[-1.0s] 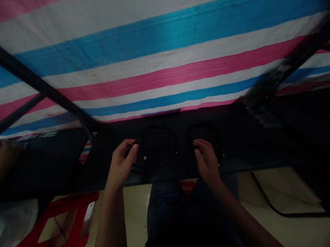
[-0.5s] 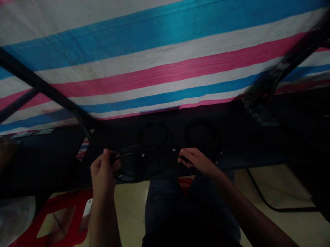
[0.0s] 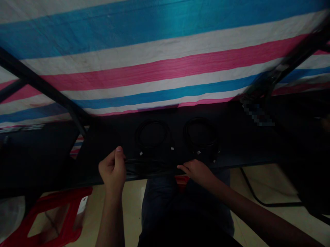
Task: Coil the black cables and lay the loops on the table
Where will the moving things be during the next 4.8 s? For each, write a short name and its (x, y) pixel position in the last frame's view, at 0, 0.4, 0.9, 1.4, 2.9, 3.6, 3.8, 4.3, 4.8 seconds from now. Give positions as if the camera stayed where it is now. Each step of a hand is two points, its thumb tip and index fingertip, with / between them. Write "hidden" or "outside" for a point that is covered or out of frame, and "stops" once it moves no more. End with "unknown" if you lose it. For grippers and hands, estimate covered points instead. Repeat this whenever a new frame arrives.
black cable: (150, 167) (148, 175) (152, 182) (173, 173) (190, 189) (189, 192) (190, 189) (190, 191) (191, 194)
left hand: (119, 148)/(122, 161) (109, 150)/(114, 164) (121, 157)/(121, 169) (179, 196)/(180, 199) (181, 192)/(178, 197) (171, 192)/(171, 197) (173, 192)/(174, 195) (179, 190)/(179, 200) (191, 203)/(190, 208)
right hand: (179, 165)/(186, 174) (197, 149)/(207, 161) (219, 153)/(228, 166) (219, 154)/(227, 167) (204, 193)/(209, 200) (210, 190)/(217, 197) (211, 189)/(212, 191) (200, 189)/(216, 199) (197, 204)/(206, 211)

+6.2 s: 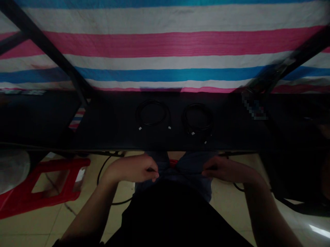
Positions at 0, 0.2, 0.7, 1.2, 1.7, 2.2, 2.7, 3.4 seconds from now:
black cable: (178, 174) (174, 171) (169, 167) (175, 170) (179, 167) (174, 170) (172, 168) (176, 171)
left hand: (155, 174)/(154, 183) (157, 170)/(156, 176) (165, 167)/(162, 170) (166, 170)/(162, 179) (161, 170)/(162, 178) (166, 170)/(160, 177) (157, 170)/(156, 176) (162, 174)/(165, 180)
right hand: (201, 174)/(212, 181) (191, 175)/(200, 182) (175, 170)/(180, 177) (181, 171)/(189, 178) (196, 168)/(201, 175) (182, 173)/(191, 180) (185, 168)/(191, 175) (189, 167)/(194, 175)

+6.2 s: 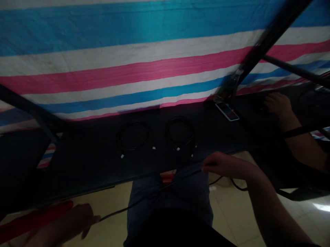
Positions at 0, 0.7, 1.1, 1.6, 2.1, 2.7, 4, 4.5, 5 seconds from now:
black cable: (162, 191) (154, 100) (133, 109) (132, 112) (148, 125) (158, 143) (145, 130) (149, 140) (138, 129)
right hand: (202, 169)/(207, 175) (217, 132)/(219, 142) (158, 156)/(161, 168) (150, 140)/(154, 143) (152, 134)/(154, 139) (156, 133)/(160, 139) (167, 140)/(166, 147) (160, 130)/(167, 140) (158, 151)/(158, 154)

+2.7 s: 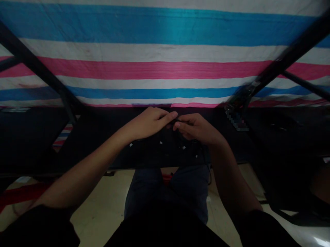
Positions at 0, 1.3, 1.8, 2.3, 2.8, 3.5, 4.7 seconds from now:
black cable: (173, 134) (161, 122) (162, 131) (152, 120) (154, 120) (148, 111) (151, 136)
left hand: (175, 118)/(170, 127) (136, 102)/(132, 118) (152, 120)/(152, 132) (125, 107)/(123, 116) (143, 130)/(140, 139) (123, 114)/(124, 128) unknown
right hand: (173, 124)/(174, 131) (179, 134)/(175, 141) (174, 124)/(178, 135) (168, 143)/(167, 147) (163, 124)/(162, 128) (157, 153)/(158, 159) (167, 111)/(166, 120)

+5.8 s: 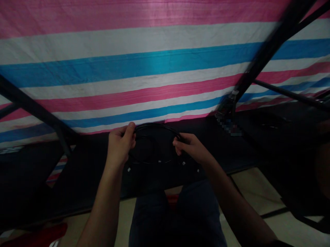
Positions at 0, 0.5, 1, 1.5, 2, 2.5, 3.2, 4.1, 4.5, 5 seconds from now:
black cable: (155, 141) (181, 140) (185, 146) (189, 146) (189, 146) (186, 148) stops
black cable: (142, 150) (142, 150) (142, 150) (142, 150) (142, 150) (142, 150) (142, 150) (141, 168) (143, 165) (139, 168)
left hand: (136, 122)/(135, 137) (160, 135)/(166, 141) (173, 145)/(170, 152) (175, 145)/(174, 151) (175, 148)/(174, 145) (171, 148)/(172, 149) (132, 157)/(125, 151) (131, 156)/(132, 150) (139, 146)/(139, 151) (132, 163)/(130, 171)
right hand: (171, 142)/(174, 146) (196, 142)/(195, 143) (198, 144)/(197, 139) (205, 141)/(202, 139) (203, 144)/(202, 140) (208, 146)/(207, 142) (200, 151)/(197, 150) (145, 157)/(144, 157) (152, 150)/(152, 159) (164, 146)/(167, 152)

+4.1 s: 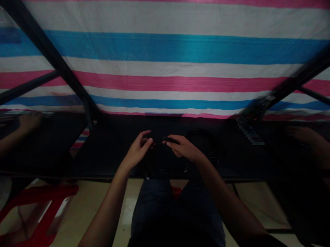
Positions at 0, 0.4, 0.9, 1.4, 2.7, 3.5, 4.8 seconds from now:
black cable: (161, 152) (170, 149) (165, 151) (164, 160) (160, 170) (175, 162) (143, 174)
left hand: (153, 139)/(152, 134) (167, 131)/(164, 136) (158, 145)/(152, 152) (163, 148)/(162, 154) (167, 154)/(164, 158) (173, 156)/(176, 153) (127, 132)/(126, 134)
right hand: (166, 143)/(163, 143) (180, 137)/(176, 146) (191, 135)/(190, 142) (186, 148)/(195, 154) (194, 167)/(198, 176) (189, 156)/(192, 167) (212, 239)/(206, 240)

